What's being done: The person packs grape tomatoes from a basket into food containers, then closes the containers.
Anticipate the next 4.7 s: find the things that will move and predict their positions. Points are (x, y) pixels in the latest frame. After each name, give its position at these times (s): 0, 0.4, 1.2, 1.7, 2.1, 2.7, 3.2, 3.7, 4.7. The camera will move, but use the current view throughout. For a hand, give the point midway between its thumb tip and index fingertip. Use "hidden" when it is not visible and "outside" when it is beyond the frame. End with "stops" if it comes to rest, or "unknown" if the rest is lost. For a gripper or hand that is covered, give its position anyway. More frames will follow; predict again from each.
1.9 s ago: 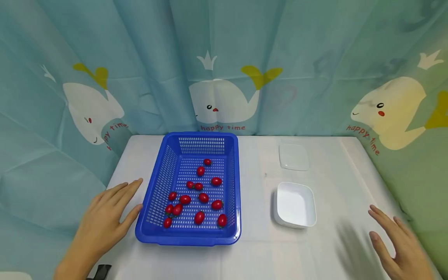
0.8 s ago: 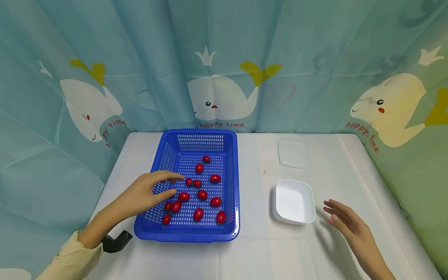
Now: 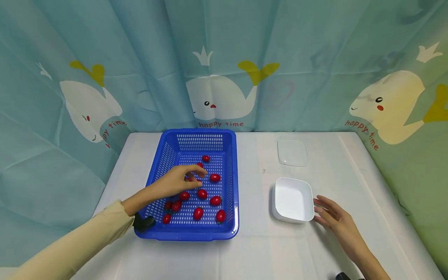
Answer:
red grape tomato: (215, 177) (215, 177) (216, 178) (217, 180) (217, 172) (225, 167) (239, 173) (258, 172) (286, 191)
left hand: (203, 181) (209, 175) (216, 177) (217, 179) (218, 172) (226, 168) (239, 173) (258, 172) (287, 191)
right hand: (318, 205) (316, 202) (310, 202) (309, 200) stops

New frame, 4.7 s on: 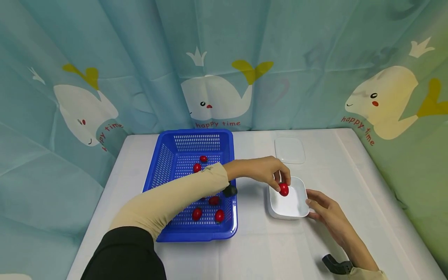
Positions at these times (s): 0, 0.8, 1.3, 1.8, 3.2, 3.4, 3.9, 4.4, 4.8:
red grape tomato: (283, 189) (289, 208) (287, 211) (281, 207) stops
left hand: (284, 189) (289, 204) (289, 206) (293, 197) (225, 154) (215, 154) (198, 156) (198, 165) (198, 167)

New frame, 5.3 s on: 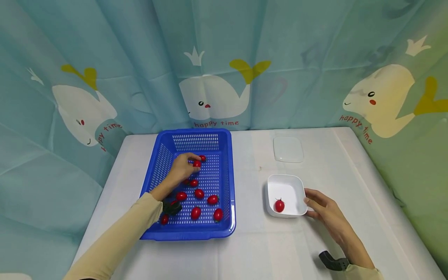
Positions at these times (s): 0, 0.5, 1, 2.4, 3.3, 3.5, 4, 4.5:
red grape tomato: (197, 164) (203, 160) (214, 161) (259, 185) (282, 196) (285, 197) (290, 200) (294, 203)
left hand: (199, 164) (205, 160) (215, 160) (263, 182) (287, 196) (289, 198) (294, 202) (297, 204)

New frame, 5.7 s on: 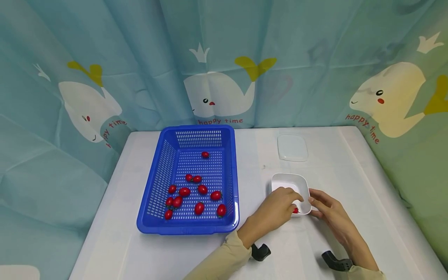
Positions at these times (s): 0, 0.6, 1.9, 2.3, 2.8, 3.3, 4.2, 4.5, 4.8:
red grape tomato: (199, 208) (199, 208) (199, 208) (199, 208) (200, 207) (200, 207) (207, 198) (221, 198) (236, 199)
left hand: (298, 203) (296, 211) (216, 202) (208, 202) (205, 207) (202, 208) (209, 195) (222, 200) (237, 202)

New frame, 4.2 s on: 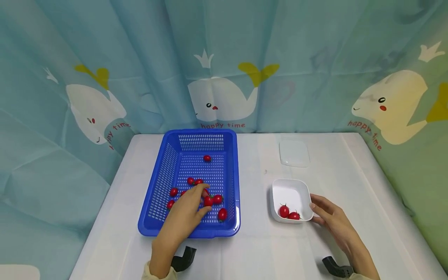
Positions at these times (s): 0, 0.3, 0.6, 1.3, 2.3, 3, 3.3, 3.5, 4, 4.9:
red grape tomato: (208, 201) (222, 201) (237, 203) (266, 208) (295, 206) (299, 208) (300, 208) (300, 209) stops
left hand: (210, 199) (223, 203) (239, 206) (271, 210) (296, 207) (300, 209) (297, 210) (296, 211) (295, 211) (308, 220)

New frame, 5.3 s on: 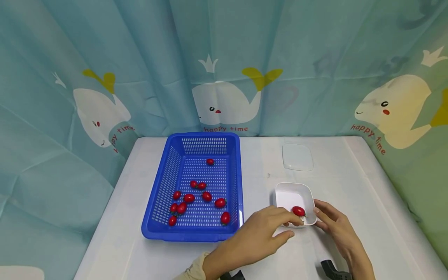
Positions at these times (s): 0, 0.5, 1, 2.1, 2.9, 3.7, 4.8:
red grape tomato: (189, 199) (189, 199) (189, 199) (189, 199) (189, 197) (204, 182) (240, 173)
left hand: (299, 230) (276, 220) (242, 202) (198, 196) (189, 200) (206, 185) (240, 174)

